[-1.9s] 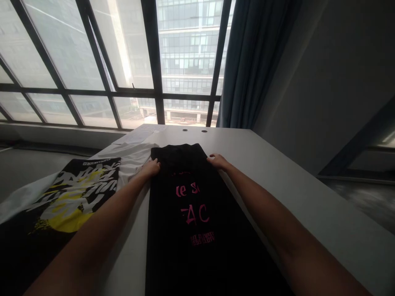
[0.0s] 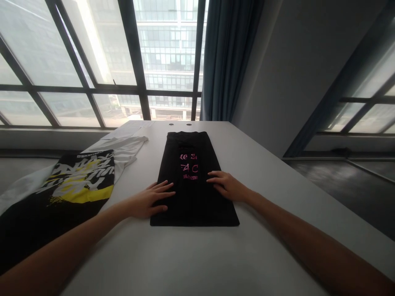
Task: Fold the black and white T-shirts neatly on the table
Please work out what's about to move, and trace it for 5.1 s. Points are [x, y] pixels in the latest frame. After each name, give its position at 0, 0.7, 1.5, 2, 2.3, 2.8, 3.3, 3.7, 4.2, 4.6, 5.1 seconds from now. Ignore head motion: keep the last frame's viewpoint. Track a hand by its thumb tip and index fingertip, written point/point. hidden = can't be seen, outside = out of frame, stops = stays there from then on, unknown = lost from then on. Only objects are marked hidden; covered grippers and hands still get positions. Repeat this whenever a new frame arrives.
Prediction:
black T-shirt with pink lettering: [192, 174] [189, 173] [190, 175] [192, 175] [192, 178] [197, 185] [190, 176] stops
left hand: [167, 209]/[177, 193] [172, 213]/[174, 216] [170, 221]/[171, 219] [160, 196]/[167, 195] [161, 198]/[167, 198] [162, 199]/[163, 203] [168, 189]/[166, 179] [168, 187]/[166, 176] [167, 169]/[164, 166] [166, 170]/[161, 163] [163, 168]/[162, 165]
right hand: [214, 186]/[205, 183] [209, 216]/[205, 212] [213, 215]/[207, 214] [229, 198]/[217, 197] [229, 200]/[225, 201] [244, 184]/[238, 184] [222, 182]/[220, 176] [221, 183]/[218, 171] [219, 168]/[217, 163] [219, 165]/[220, 160] [218, 165]/[216, 162]

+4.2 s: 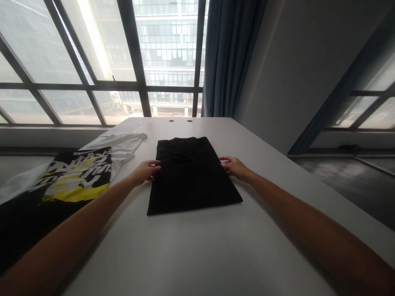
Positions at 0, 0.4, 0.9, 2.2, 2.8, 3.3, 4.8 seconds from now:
left hand: [165, 167]/[162, 163] [163, 168]/[158, 161] [161, 166]/[160, 163] [164, 165]/[165, 163] [175, 183]/[170, 169] [170, 179]/[168, 168] [159, 176]/[164, 166]
right hand: [220, 166]/[218, 160] [219, 163]/[220, 158] [218, 163]/[216, 160] [211, 159]/[213, 154] [206, 181]/[209, 167] [210, 176]/[210, 166] [222, 169]/[218, 162]

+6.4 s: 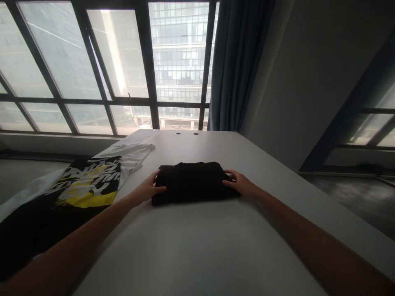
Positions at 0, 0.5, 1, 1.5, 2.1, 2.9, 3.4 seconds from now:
left hand: [169, 188]/[164, 171] [166, 183]/[162, 170] [165, 184]/[166, 174] [194, 179]/[195, 173] [184, 177]/[176, 169] [174, 167]/[167, 162] [180, 185]/[179, 176]
right hand: [222, 181]/[222, 172] [225, 177]/[222, 170] [226, 177]/[221, 170] [195, 178]/[192, 170] [208, 176]/[212, 169] [207, 168]/[214, 163] [204, 172]/[206, 167]

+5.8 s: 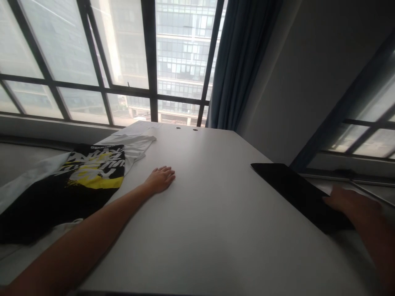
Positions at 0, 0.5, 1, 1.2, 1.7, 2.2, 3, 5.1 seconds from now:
black T-shirt with yellow and white graphic: [74, 183] [67, 186] [146, 172] [182, 165] [180, 167] [190, 167] [194, 189] [188, 167]
left hand: [174, 176]/[175, 173] [130, 162]/[124, 158] unknown

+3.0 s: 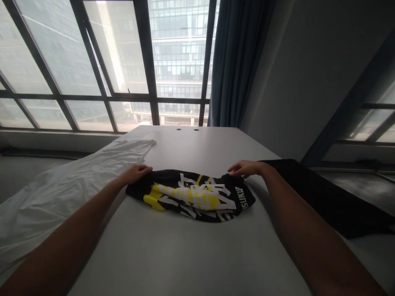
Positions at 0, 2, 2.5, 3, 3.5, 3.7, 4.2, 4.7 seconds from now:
black T-shirt with yellow and white graphic: [193, 193] [182, 171] [191, 173] [189, 175] stops
left hand: [153, 169]/[152, 171] [130, 159]/[129, 179] [152, 187]/[154, 177] [152, 181]/[153, 174] stops
right hand: [230, 175]/[227, 172] [242, 160]/[248, 170] [229, 158]/[231, 160] [209, 157]/[213, 157] [204, 155]/[204, 154] [201, 155]/[202, 156] [217, 149]/[219, 145] [217, 170]/[222, 164]

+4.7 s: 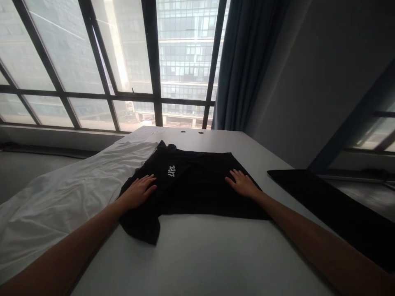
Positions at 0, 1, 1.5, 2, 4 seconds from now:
left hand: [156, 187]/[158, 180] [121, 215]/[133, 203] [131, 201]/[133, 196] unknown
right hand: [225, 178]/[230, 172] [282, 210]/[264, 196] [267, 199]/[265, 198] [258, 189]/[262, 191] [263, 187]/[262, 181]

